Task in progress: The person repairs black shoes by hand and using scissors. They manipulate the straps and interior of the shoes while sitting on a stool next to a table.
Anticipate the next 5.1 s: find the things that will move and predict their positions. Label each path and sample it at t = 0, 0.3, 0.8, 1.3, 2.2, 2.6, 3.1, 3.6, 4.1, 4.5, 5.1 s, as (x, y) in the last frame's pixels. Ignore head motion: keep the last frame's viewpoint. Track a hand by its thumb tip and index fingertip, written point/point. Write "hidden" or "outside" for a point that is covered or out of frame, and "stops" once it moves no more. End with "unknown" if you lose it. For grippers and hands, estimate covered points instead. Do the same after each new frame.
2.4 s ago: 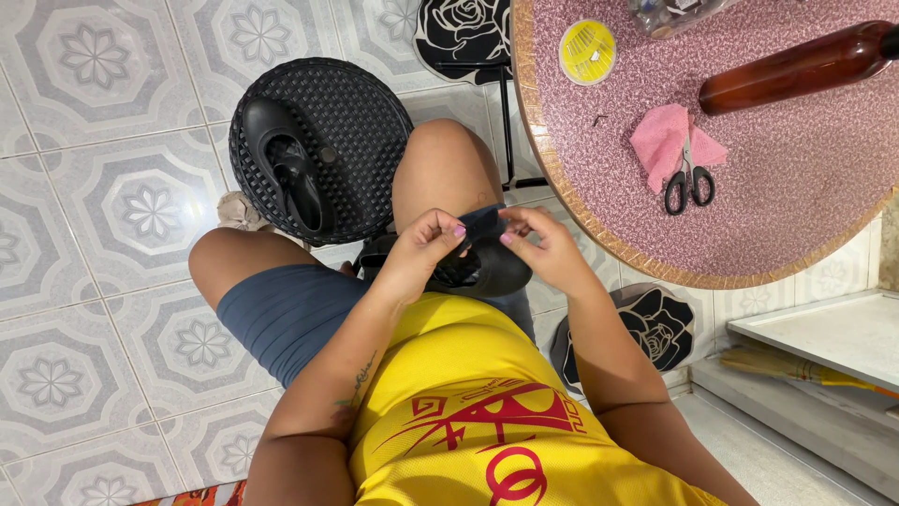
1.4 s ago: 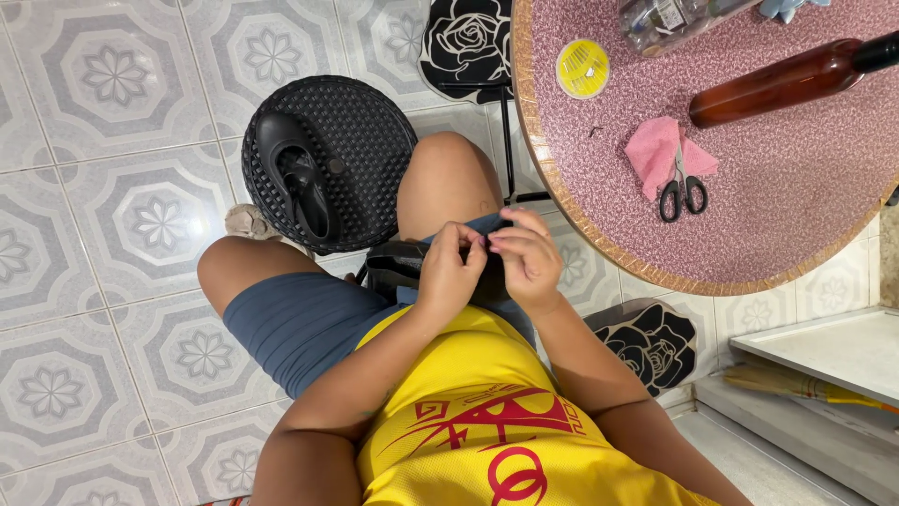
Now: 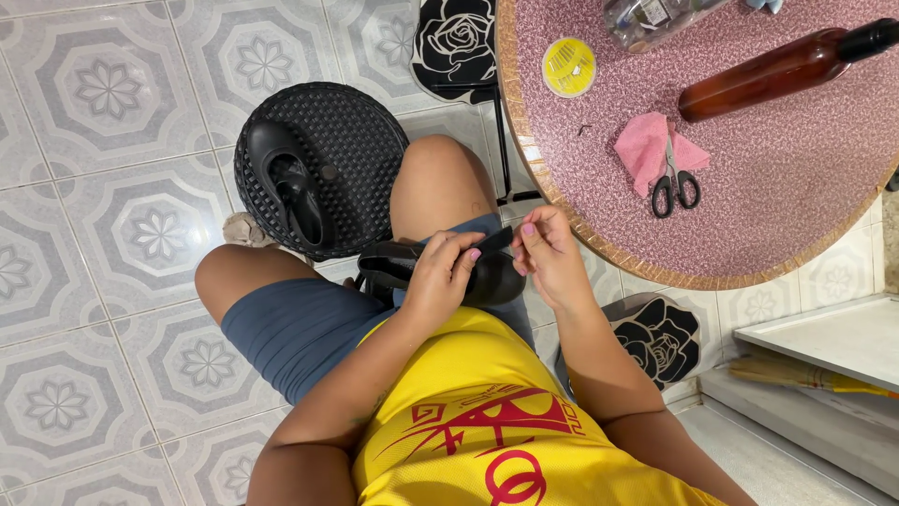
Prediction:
black strap shoe: (447, 271) (441, 271) (437, 270) (433, 269) stops
sewing needle with thread: (515, 225) (508, 234) (495, 234) (484, 258) stops
right hand: (527, 226)/(530, 222) (512, 244)/(513, 238) (497, 238)/(500, 234) (493, 266)/(493, 257) (492, 261)/(489, 253) (494, 262)/(491, 257) (495, 263)/(492, 259) stops

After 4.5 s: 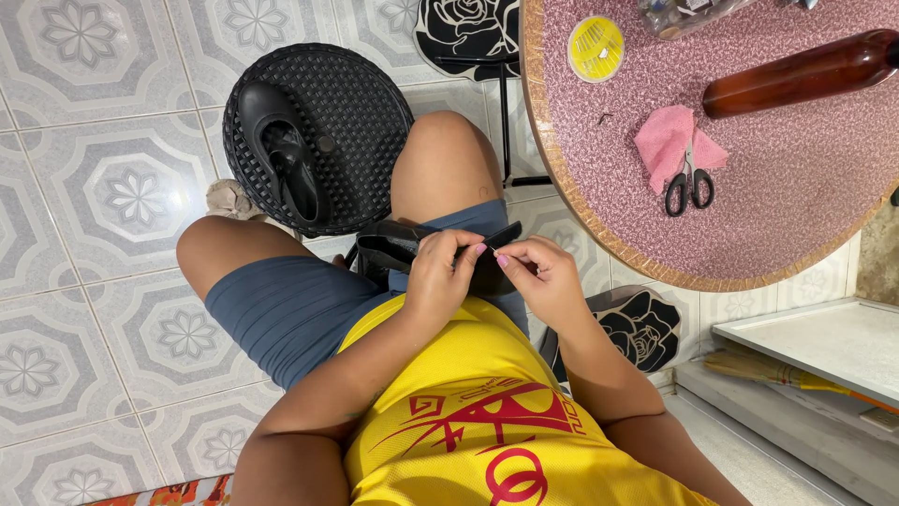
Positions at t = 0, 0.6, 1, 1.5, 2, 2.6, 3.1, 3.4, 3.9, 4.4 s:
left hand: (481, 247)/(474, 242) (484, 248)/(475, 238) (473, 258)/(484, 245) (476, 257)/(484, 245) (488, 266)/(489, 254) (481, 260)/(475, 276) (478, 265)/(486, 259) (474, 261)/(484, 253) (481, 265)/(488, 260) (481, 262)/(480, 255)
right hand: (502, 261)/(500, 254) (499, 255)/(495, 256) (500, 259)/(497, 260) (501, 266)/(496, 265) (497, 266)/(494, 262) (532, 261)/(530, 250) (496, 253)/(499, 251) (511, 225)/(508, 229) (555, 192)/(563, 186) (600, 129)/(603, 129)

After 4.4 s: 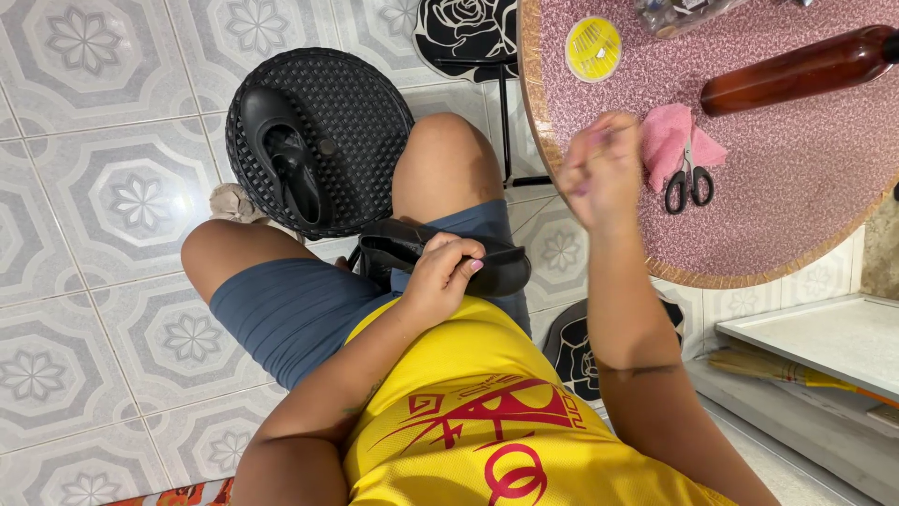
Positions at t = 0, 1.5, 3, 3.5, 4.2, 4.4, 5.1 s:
black strap shoe: (444, 259) (452, 246) (473, 229) stops
left hand: (480, 262)/(479, 256) (482, 242)/(485, 246) (470, 292)/(472, 283) (467, 292)/(470, 281) (464, 295)/(466, 278) (465, 292)/(456, 279) (446, 300)/(461, 285)
right hand: (596, 129)/(599, 129) (493, 305)/(476, 300) (497, 298)/(495, 291) (491, 300)/(487, 295) (494, 294)/(489, 294) (488, 295)/(482, 293) (480, 293)/(476, 290)

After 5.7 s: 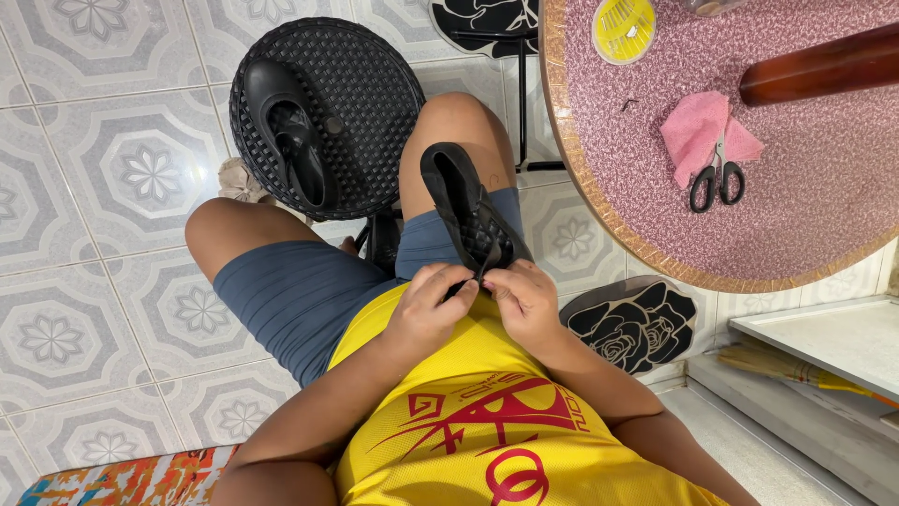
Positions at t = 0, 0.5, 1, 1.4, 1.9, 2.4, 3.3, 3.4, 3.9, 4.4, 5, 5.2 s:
left hand: (467, 299)/(475, 286) (462, 285)/(462, 279) (466, 291)/(477, 281) (471, 261)/(479, 277) (488, 286)/(479, 284) (480, 273)/(471, 274) (459, 270)/(469, 260) (465, 275)/(473, 266) (475, 274)/(478, 266) (476, 279)/(476, 267) stops
right hand: (491, 279)/(487, 276) (483, 297)/(479, 290) (486, 274)/(488, 270) (489, 270)/(492, 267) (497, 285)/(500, 274) (511, 267)/(515, 268) (532, 259)/(528, 254) (516, 279)/(512, 275) (504, 287)/(499, 282) (499, 297)/(495, 292) stops

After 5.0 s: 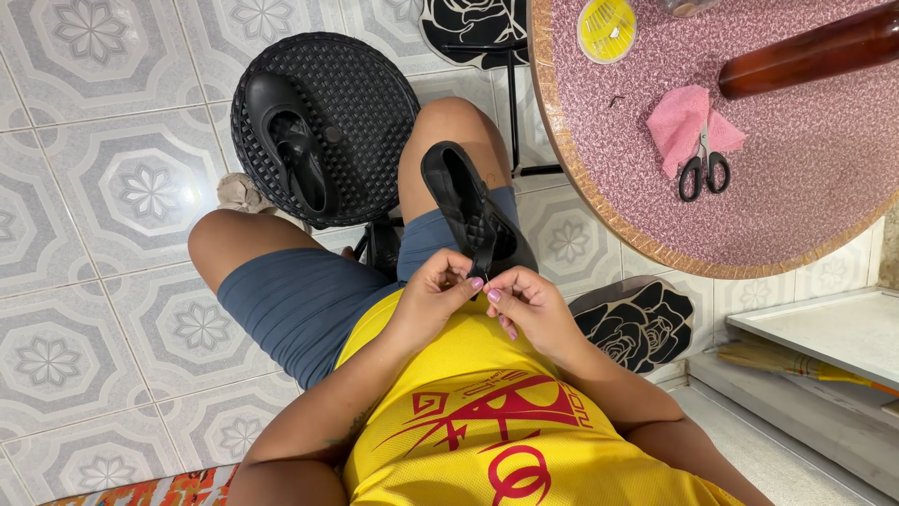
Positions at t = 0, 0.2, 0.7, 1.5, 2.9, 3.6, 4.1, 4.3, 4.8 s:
right hand: (495, 294)/(490, 294) (494, 296)/(490, 296) (494, 293)/(489, 291) (495, 291)/(492, 286) (494, 300)/(489, 292) (498, 300)/(492, 297) (492, 296)/(491, 291) (490, 296)/(490, 288) (523, 256)/(529, 235)

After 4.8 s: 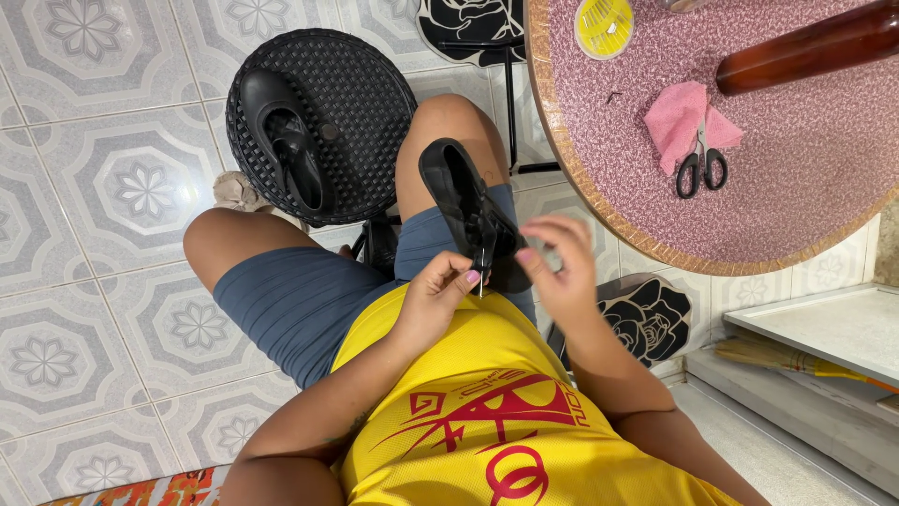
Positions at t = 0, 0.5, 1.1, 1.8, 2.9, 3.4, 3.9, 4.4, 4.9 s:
sewing needle with thread: (480, 285) (479, 260) (506, 229) (524, 211) (496, 266) (500, 277) (498, 275) (488, 270) (475, 267)
right hand: (520, 254)/(526, 233) (488, 262)/(481, 252) (524, 201)/(520, 204) (540, 191)/(534, 193) (502, 272)/(489, 242) (505, 277)/(489, 248) (501, 274)/(491, 249) (498, 268)/(488, 262) (486, 274)/(480, 259)

